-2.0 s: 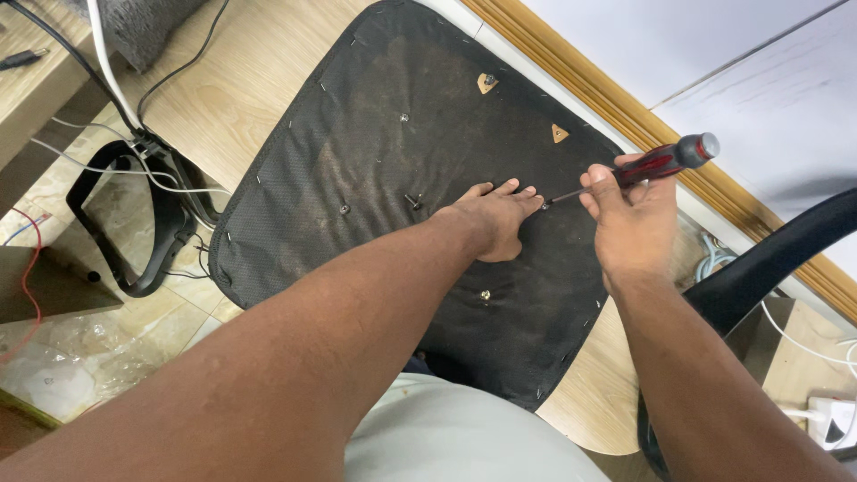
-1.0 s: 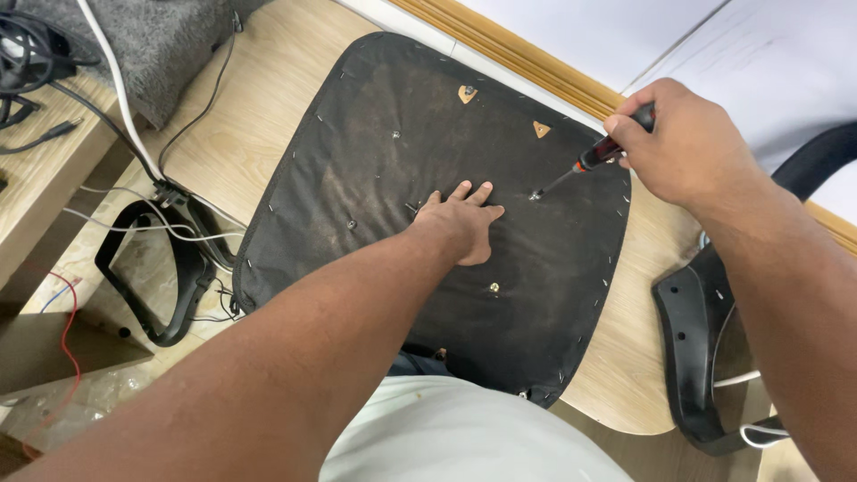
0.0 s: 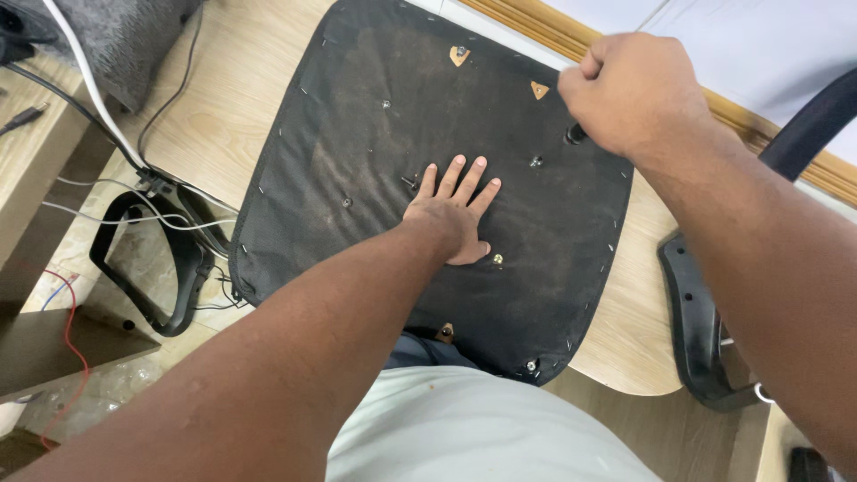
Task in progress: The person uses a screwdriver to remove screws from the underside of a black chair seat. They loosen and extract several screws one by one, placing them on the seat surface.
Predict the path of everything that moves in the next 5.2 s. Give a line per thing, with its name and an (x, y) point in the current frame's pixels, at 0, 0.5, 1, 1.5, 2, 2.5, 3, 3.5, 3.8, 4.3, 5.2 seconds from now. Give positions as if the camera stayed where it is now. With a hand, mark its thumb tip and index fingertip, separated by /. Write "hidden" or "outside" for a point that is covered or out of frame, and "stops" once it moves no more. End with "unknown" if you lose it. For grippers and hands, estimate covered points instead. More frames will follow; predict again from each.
red and black screwdriver: (578, 133) (547, 130) (613, 107) (606, 142) (614, 130) (615, 117) (597, 118) (592, 118) (594, 108) (597, 106) (604, 114)
left hand: (489, 245)/(498, 181) (442, 246)/(491, 190) (444, 245)/(490, 191) (477, 286)/(488, 190) (465, 277)/(488, 191) (454, 264)/(482, 194) (450, 261)/(484, 195) (449, 257)/(486, 193) (447, 256)/(485, 192) (455, 256)/(484, 188) (471, 228)/(500, 163)
right hand: (572, 73)/(592, 95) (545, 40)/(549, 96) (666, 20)/(665, 38) (633, 94)/(652, 100) (587, 124)/(613, 112) (582, 121)/(595, 126) (613, 97)/(631, 73) (600, 88)/(627, 74) (575, 99)/(592, 95) (566, 116)/(575, 106) (571, 132)/(580, 118)

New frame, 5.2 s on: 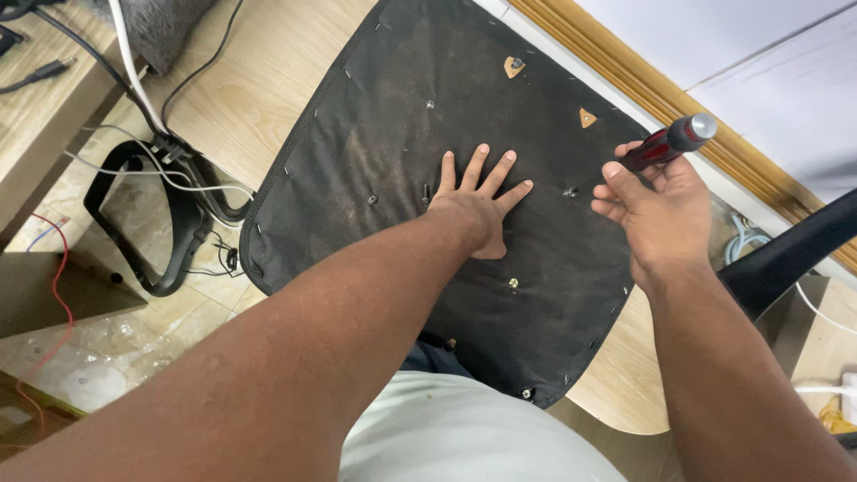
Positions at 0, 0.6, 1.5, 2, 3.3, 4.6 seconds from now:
red and black screwdriver: (648, 154) (659, 148) (652, 153) (655, 163) (648, 157) (620, 170)
left hand: (489, 245)/(529, 184) (489, 248)/(529, 187) (491, 249)/(529, 186) (492, 246)/(527, 180) (525, 255)/(560, 188) (536, 233)/(561, 192)
right hand: (610, 167)/(622, 154) (615, 159)/(639, 147) (675, 136)/(691, 109) (684, 160)/(730, 143) (671, 156)/(678, 147) (631, 169)/(646, 169)

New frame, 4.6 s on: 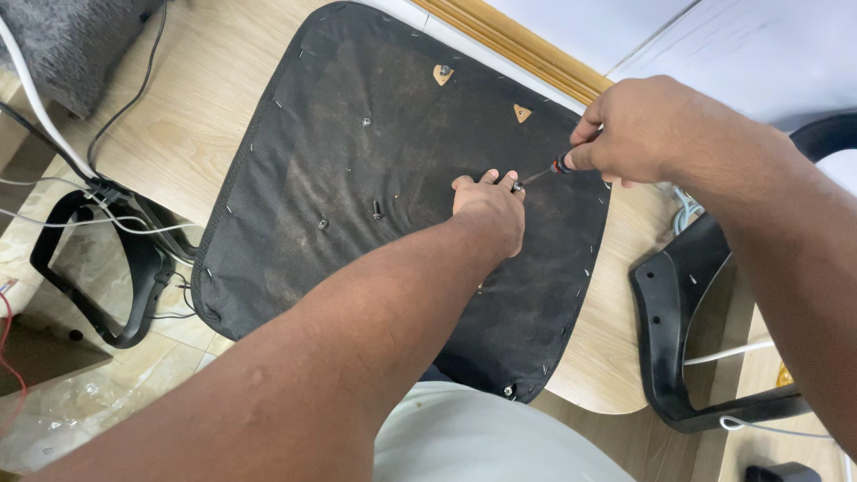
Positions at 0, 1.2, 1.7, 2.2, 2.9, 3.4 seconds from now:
red and black screwdriver: (568, 162) (578, 144) (585, 144) (579, 165) (567, 155) (567, 144)
left hand: (499, 234)/(517, 190) (472, 284)/(518, 190) (488, 253)/(517, 187) (494, 243)/(517, 188) stops
right hand: (577, 161)/(591, 158) (584, 128)/(614, 122) (593, 115)/(630, 125) (586, 160)/(615, 158) (569, 64)/(568, 81) (581, 90)/(617, 86)

